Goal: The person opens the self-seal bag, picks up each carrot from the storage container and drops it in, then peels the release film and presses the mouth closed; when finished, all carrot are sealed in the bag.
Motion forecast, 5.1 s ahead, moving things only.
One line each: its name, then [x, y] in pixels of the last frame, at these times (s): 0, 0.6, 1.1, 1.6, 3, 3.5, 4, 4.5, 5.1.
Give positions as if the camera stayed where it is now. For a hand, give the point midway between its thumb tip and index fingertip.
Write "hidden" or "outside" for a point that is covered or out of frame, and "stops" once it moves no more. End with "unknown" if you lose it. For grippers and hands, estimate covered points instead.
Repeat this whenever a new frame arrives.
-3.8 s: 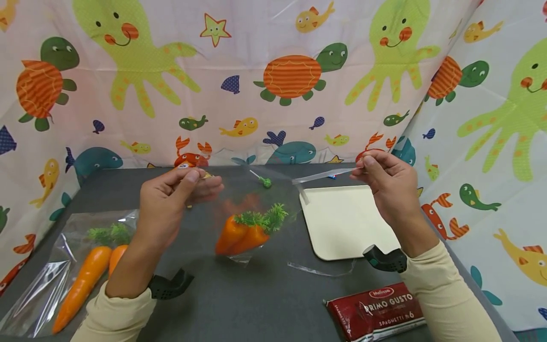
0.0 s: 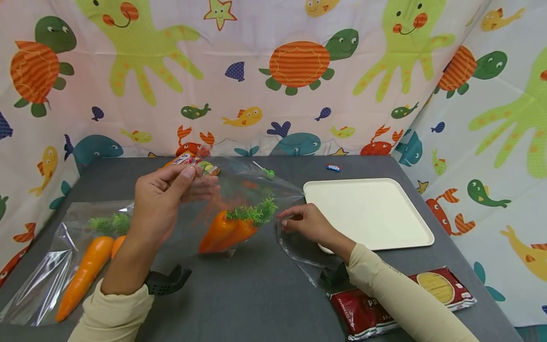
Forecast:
clear bag with two carrots: [235, 213] [235, 213] [235, 213] [236, 213] [262, 222] [260, 235] [260, 231] stops
clear release film strip: [293, 259] [305, 270] stops
left hand: [203, 174] [203, 174] [202, 175] [205, 175] [214, 185] [212, 192] [210, 193] [208, 190] [211, 189]
right hand: [283, 220] [291, 199] [281, 200] [282, 202] [311, 189] [319, 193] [321, 201] [325, 195] [321, 193]

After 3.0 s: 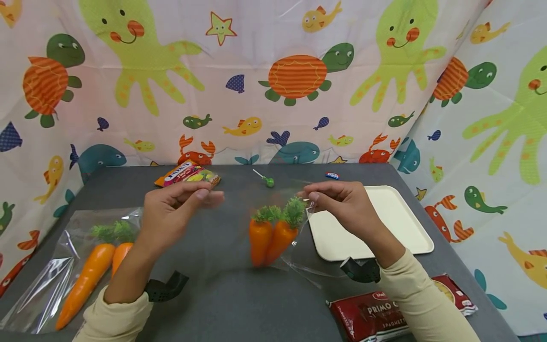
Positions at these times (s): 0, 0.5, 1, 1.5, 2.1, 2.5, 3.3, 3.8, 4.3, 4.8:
clear bag with two carrots: [261, 227] [259, 240] [259, 236] [259, 236] [259, 235] [257, 233] [257, 235] [251, 234] [237, 244] [221, 253]
left hand: [214, 191] [212, 198] [211, 199] [208, 196] [212, 195] [214, 194] [232, 204] [229, 200] [215, 199] [203, 199]
right hand: [309, 195] [316, 198] [318, 206] [322, 200] [319, 198] [312, 195] [300, 197] [291, 196] [274, 199] [257, 206]

